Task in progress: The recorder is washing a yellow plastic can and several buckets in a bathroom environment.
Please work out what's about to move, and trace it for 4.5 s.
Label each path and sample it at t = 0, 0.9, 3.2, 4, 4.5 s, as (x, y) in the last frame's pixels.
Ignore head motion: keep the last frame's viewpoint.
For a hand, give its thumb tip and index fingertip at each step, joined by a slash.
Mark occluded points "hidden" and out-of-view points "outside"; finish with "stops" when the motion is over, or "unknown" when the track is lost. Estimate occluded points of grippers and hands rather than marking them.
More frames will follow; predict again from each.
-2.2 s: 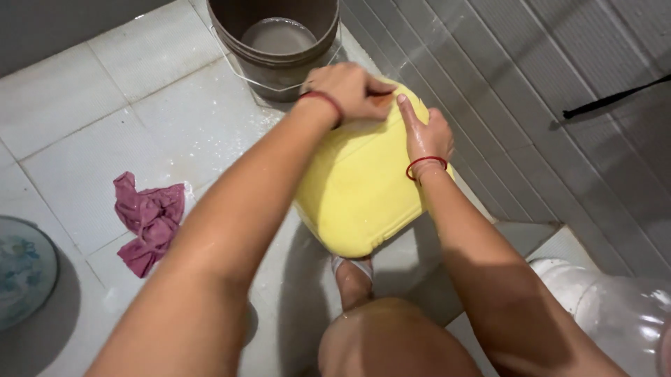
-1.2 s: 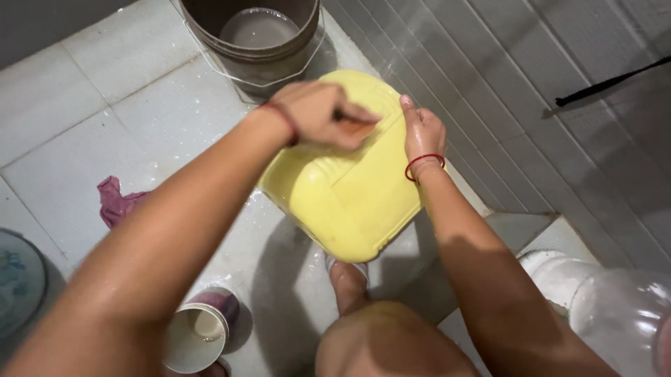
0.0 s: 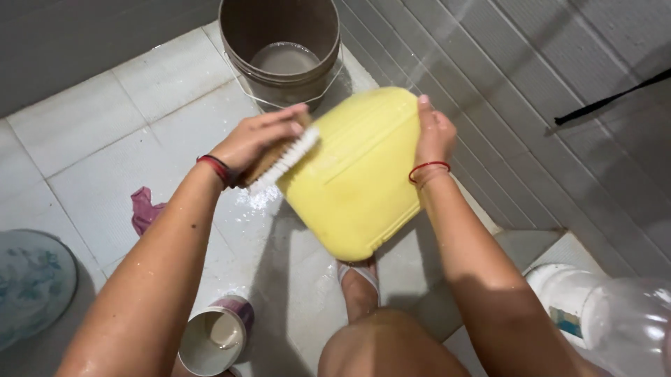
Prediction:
yellow plastic can: (354, 173) (376, 150) (363, 158) (308, 159) (149, 147)
brown oval scrub brush: (279, 157) (219, 149) stops
left hand: (304, 140)/(313, 118) (409, 16)/(430, 25) (379, 79)/(365, 66) (195, 136)/(189, 118) (19, 103)/(25, 131)
right hand: (420, 98)/(416, 130) (419, 81)/(430, 70) unknown

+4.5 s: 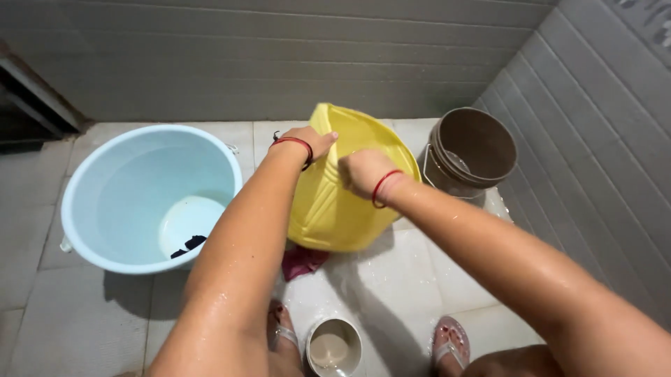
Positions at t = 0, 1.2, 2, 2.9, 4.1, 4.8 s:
yellow plastic can: (346, 183) (300, 156) (300, 156) (300, 156) (346, 153) (346, 166)
brown bucket with wire handle: (470, 152) (468, 182) (573, 276) (598, 263) stops
left hand: (335, 135)/(314, 148) (444, 206)/(444, 197) (590, 249)/(598, 234) outside (380, 189)/(384, 179) (369, 153)/(384, 122)
right hand: (350, 184)/(351, 179) (465, 217)/(472, 217) (669, 215)/(659, 214) outside (393, 167)/(388, 163) (401, 183)/(410, 153)

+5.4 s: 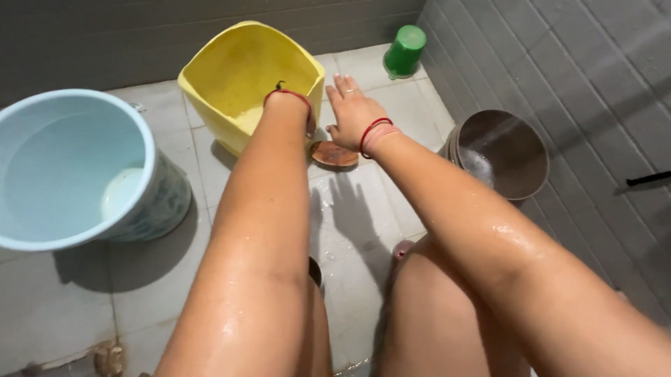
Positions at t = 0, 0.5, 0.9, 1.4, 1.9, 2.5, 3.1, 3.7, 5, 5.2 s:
yellow plastic can: (252, 92) (258, 89) (262, 94) (260, 97) (271, 89) (306, 99) stops
brown bucket with wire handle: (497, 157) (497, 157) (497, 157) (497, 157) (497, 157) (520, 161) (477, 133) (472, 138) stops
left hand: (309, 122)/(304, 106) (297, 131)/(287, 120) (289, 133)/(279, 122) (289, 135)/(279, 121) (308, 137)/(305, 118) (456, 178)/(473, 169) (435, 186)/(429, 173) (429, 172)/(424, 174) stops
right hand: (332, 129)/(332, 84) (337, 143)/(336, 130) (336, 148)/(335, 134) (345, 147)/(343, 134) (370, 120)/(367, 109) (466, 208)/(480, 201) (436, 187)/(448, 179) (439, 193)/(448, 189) stops

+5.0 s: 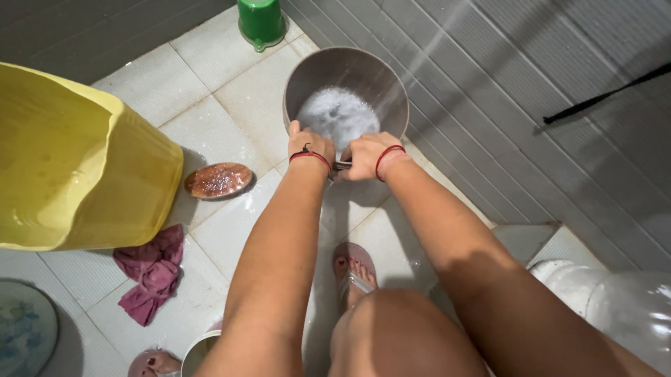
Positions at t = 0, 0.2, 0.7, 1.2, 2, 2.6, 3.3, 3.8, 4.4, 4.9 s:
left hand: (325, 154)/(321, 155) (325, 153)/(319, 158) (323, 171)/(319, 161) (323, 173)/(319, 159) (325, 178)/(317, 162) stops

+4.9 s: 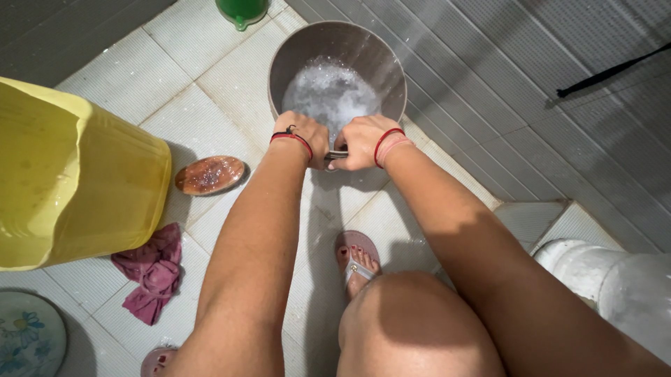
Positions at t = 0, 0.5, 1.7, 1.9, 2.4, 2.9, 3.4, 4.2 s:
left hand: (321, 168)/(309, 153) (322, 169)/(309, 153) (322, 170)/(309, 151) (320, 169)/(308, 153) (318, 169)/(308, 154) (319, 169)/(308, 155) (320, 171)/(309, 152) (322, 169)/(320, 132)
right hand: (334, 171)/(344, 154) (334, 171)/(343, 154) (333, 172)/(342, 155) (332, 172)/(341, 155) (332, 172)/(341, 156) (333, 172)/(342, 157) (333, 173)/(341, 157) (331, 171)/(328, 142)

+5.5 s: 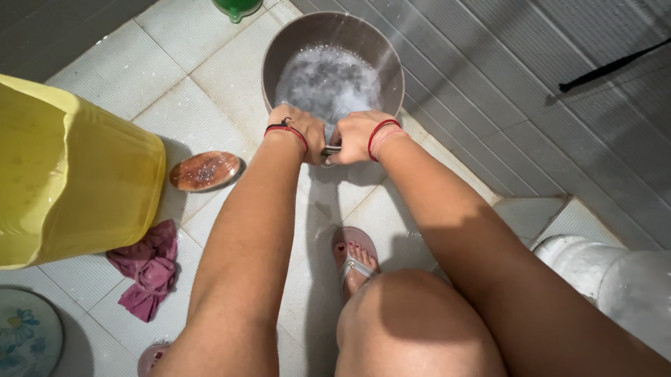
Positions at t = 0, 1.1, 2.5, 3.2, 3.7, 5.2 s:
small round cup with white interior: hidden hidden (232, 347) (232, 347) (221, 304) (296, 82)
left hand: (311, 158)/(305, 147) (316, 163)/(306, 147) (278, 153)/(285, 123) (217, 336)/(207, 293) (195, 280)/(199, 274) (240, 114)/(243, 83)
right hand: (331, 166)/(338, 152) (332, 167)/(338, 154) (293, 140)/(296, 128) (235, 270)/(219, 273) (267, 264)/(205, 288) (307, 98)/(316, 88)

